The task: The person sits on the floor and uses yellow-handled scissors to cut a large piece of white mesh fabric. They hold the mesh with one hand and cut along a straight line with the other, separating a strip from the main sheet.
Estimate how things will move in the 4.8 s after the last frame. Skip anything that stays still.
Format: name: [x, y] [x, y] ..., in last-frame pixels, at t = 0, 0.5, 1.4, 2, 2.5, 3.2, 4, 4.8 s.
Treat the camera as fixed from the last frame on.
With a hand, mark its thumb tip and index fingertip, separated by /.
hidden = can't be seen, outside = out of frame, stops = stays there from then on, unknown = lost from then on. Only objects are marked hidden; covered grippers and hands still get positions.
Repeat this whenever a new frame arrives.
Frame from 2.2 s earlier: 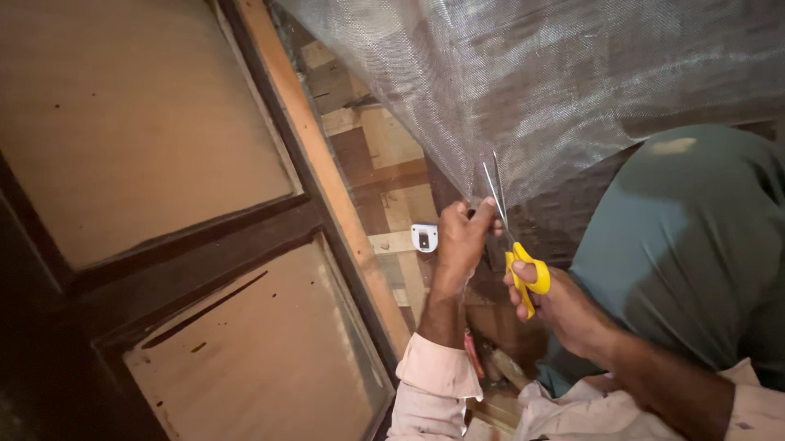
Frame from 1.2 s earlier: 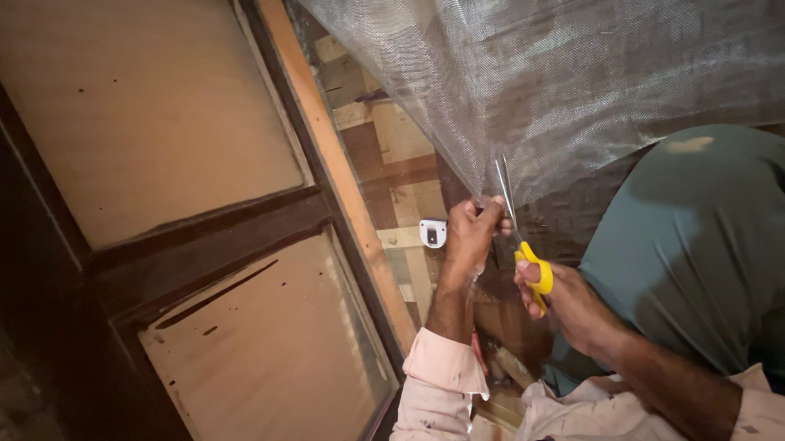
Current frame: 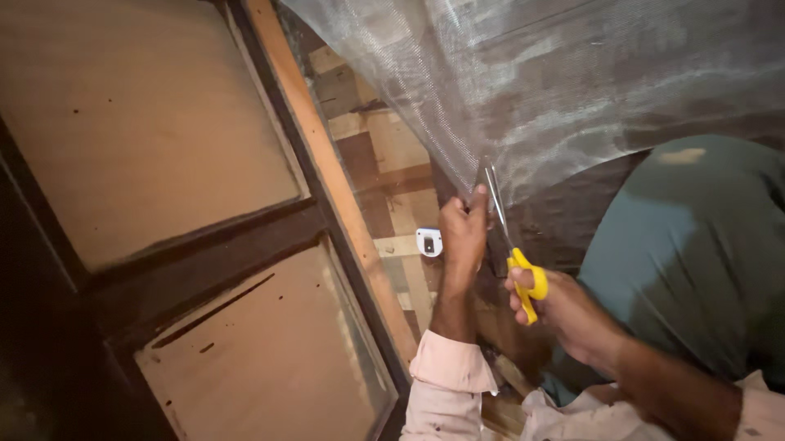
yellow-handled scissors: [512, 249] [501, 247] [498, 231] [499, 228] [501, 228] [498, 227] outside hidden
white mesh sheet: [525, 91] [513, 98] [506, 101] [507, 100] [508, 96] [513, 84] outside outside
left hand: [482, 188]/[482, 210] [476, 189]/[478, 210] [479, 191]/[476, 210] [479, 192]/[482, 208] [480, 190]/[487, 204] [477, 189]/[483, 199] [498, 130]/[507, 134] [583, 72]/[597, 50]
right hand: [519, 272]/[508, 287] [514, 270]/[499, 287] [505, 254]/[495, 268] [509, 250]/[496, 262] [506, 252]/[499, 264] [506, 251]/[491, 263] outside outside

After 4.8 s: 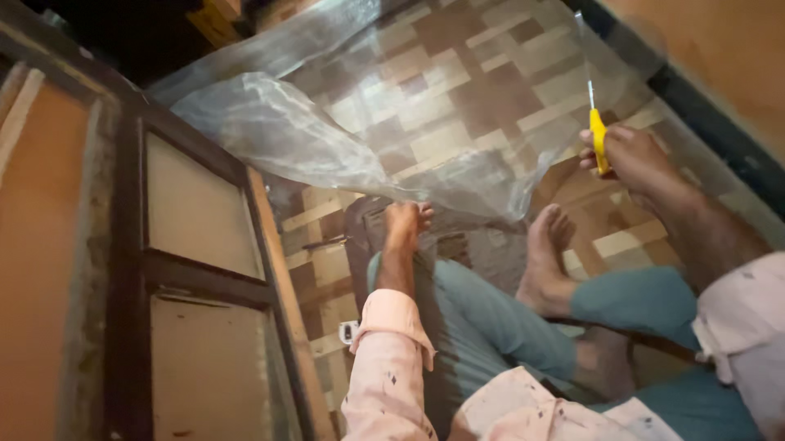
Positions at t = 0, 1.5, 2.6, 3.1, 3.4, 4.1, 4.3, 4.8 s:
yellow-handled scissors: [594, 110] [533, 226] [473, 337] [440, 334] [424, 301] [423, 312] [421, 311] [417, 306]
white mesh sheet: [392, 129] [396, 165] [409, 201] [407, 210] [403, 209] [392, 211] stops
left hand: [415, 209]/[421, 201] [425, 260]/[427, 258] [409, 283]/[412, 298] [406, 287]/[411, 304] [407, 283]/[412, 299] [400, 287]/[402, 304] [398, 288]/[401, 305] [393, 289]/[398, 305]
right hand: [584, 134]/[583, 143] [544, 268]/[526, 269] [491, 354]/[493, 383] [449, 349]/[444, 371] [432, 315]/[425, 334] [428, 325]/[423, 340] [426, 323]/[418, 341] [424, 315]/[414, 336]

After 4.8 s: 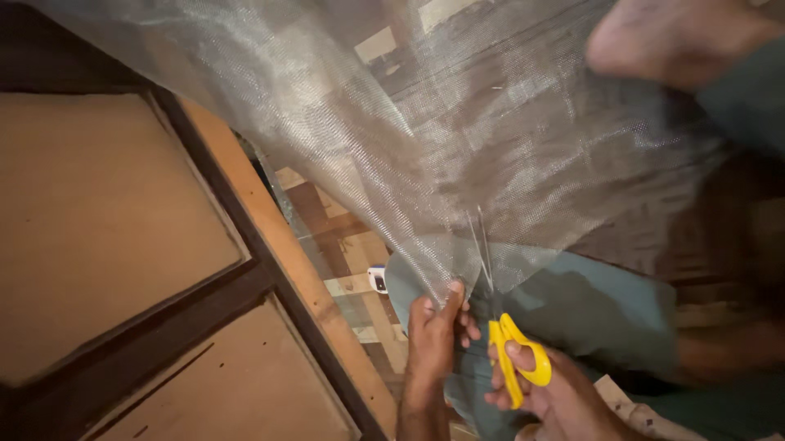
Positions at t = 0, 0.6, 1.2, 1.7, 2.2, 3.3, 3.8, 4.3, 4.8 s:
yellow-handled scissors: [497, 311] [491, 312] [489, 309] [488, 303] [488, 302] [488, 289] stops
right hand: [513, 342]/[493, 356] [506, 345]/[486, 357] [502, 340]/[486, 357] [507, 329]/[484, 350] [505, 330]/[485, 349] [503, 320]/[487, 336] stops

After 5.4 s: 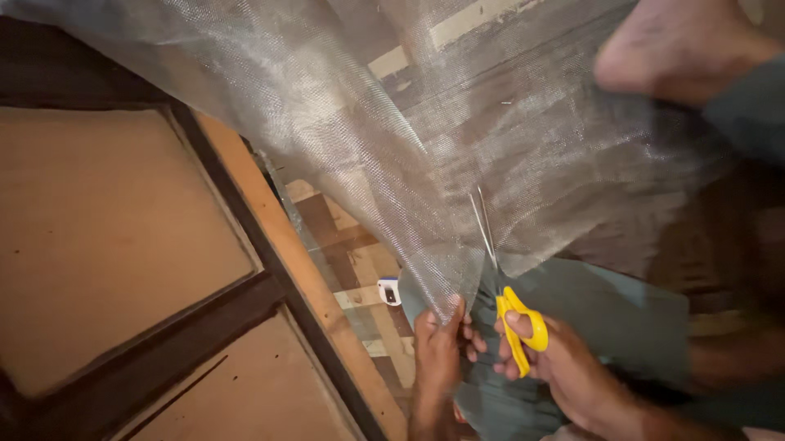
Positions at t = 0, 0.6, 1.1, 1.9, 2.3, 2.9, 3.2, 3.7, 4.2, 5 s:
yellow-handled scissors: [500, 284] [500, 277] [500, 275] [496, 253] [495, 253] [496, 253] [493, 240] [485, 217] [483, 212] [483, 207]
white mesh sheet: [450, 132] [450, 131] [449, 127] [446, 127] [444, 127] [445, 123] [444, 116] [440, 113] [441, 111] [437, 104]
left hand: [456, 299]/[465, 320] [457, 299]/[468, 320] [446, 296]/[459, 318] [442, 298]/[456, 315] [442, 298]/[457, 319] [437, 299]/[451, 313] [435, 296]/[449, 315] stops
right hand: [517, 318]/[498, 332] [513, 309]/[500, 325] [508, 311]/[498, 325] [508, 286]/[493, 298] [507, 284]/[493, 298] [504, 285]/[497, 298] [507, 268]/[492, 282] [496, 246]/[485, 259] [493, 240]/[483, 252] [490, 232]/[483, 250]

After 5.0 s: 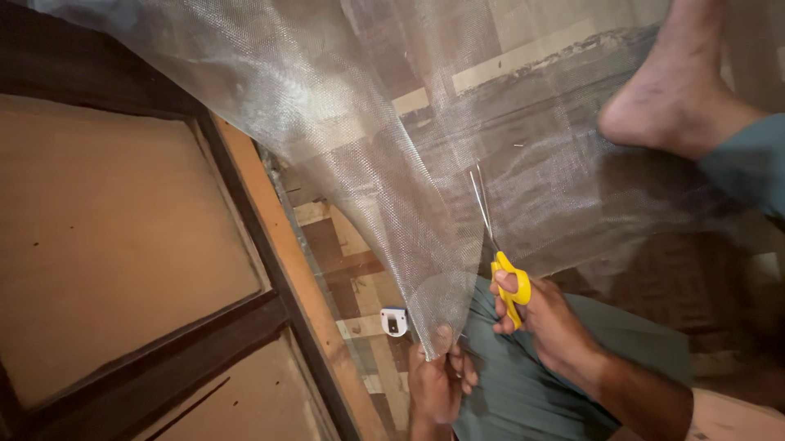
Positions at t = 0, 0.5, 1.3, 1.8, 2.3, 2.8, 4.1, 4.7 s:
yellow-handled scissors: [495, 250] [503, 249] [498, 230] [500, 230] [495, 233] [558, 356] [500, 214] [482, 179]
white mesh sheet: [454, 147] [452, 139] [446, 131] [447, 129] [443, 127] [435, 119] [426, 124] [420, 114]
left hand: [439, 331]/[454, 352] [432, 332]/[444, 348] [428, 334]/[441, 350] [428, 333]/[443, 352] [416, 337]/[429, 356] [419, 333]/[431, 351] [423, 333]/[437, 350] [423, 328]/[439, 346]
right hand: [503, 275]/[493, 292] [513, 282]/[502, 292] [508, 256]/[498, 271] [509, 260]/[503, 272] [507, 263]/[493, 271] [596, 403]/[561, 394] [518, 220]/[524, 251] [494, 203]/[488, 216]

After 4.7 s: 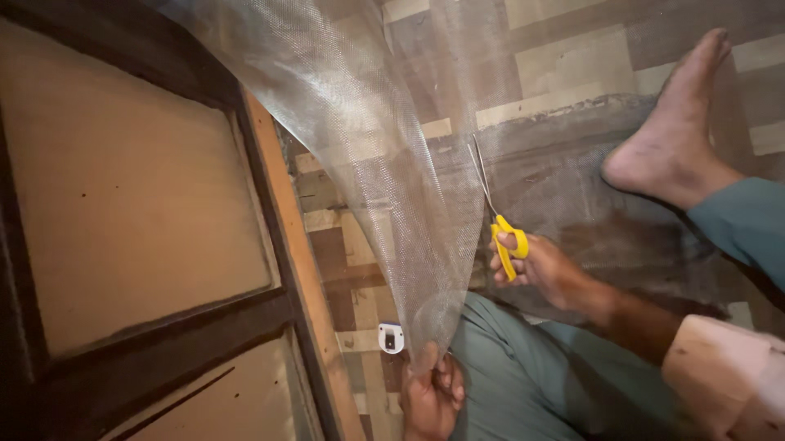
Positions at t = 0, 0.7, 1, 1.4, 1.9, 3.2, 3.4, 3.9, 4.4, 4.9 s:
yellow-handled scissors: [494, 213] [496, 212] [496, 212] [494, 212] [489, 192] [488, 192] [488, 188] [483, 164] stops
white mesh sheet: [448, 147] [449, 144] [446, 144] [444, 141] [444, 141] [439, 136] [439, 134] [437, 132] [434, 137] [431, 140]
left hand: [426, 348]/[439, 368] [426, 348]/[440, 368] [423, 350]/[437, 367] [415, 349]/[430, 367] [415, 349]/[430, 367] [409, 353]/[425, 368] stops
right hand: [505, 235]/[495, 248] [503, 233]/[494, 247] [502, 232]/[495, 247] [500, 236]/[491, 246] [499, 212]/[487, 226] [493, 216]/[487, 225] [501, 210]/[487, 222] [494, 184]/[483, 198] [482, 183]/[477, 196] [481, 187]/[477, 198]

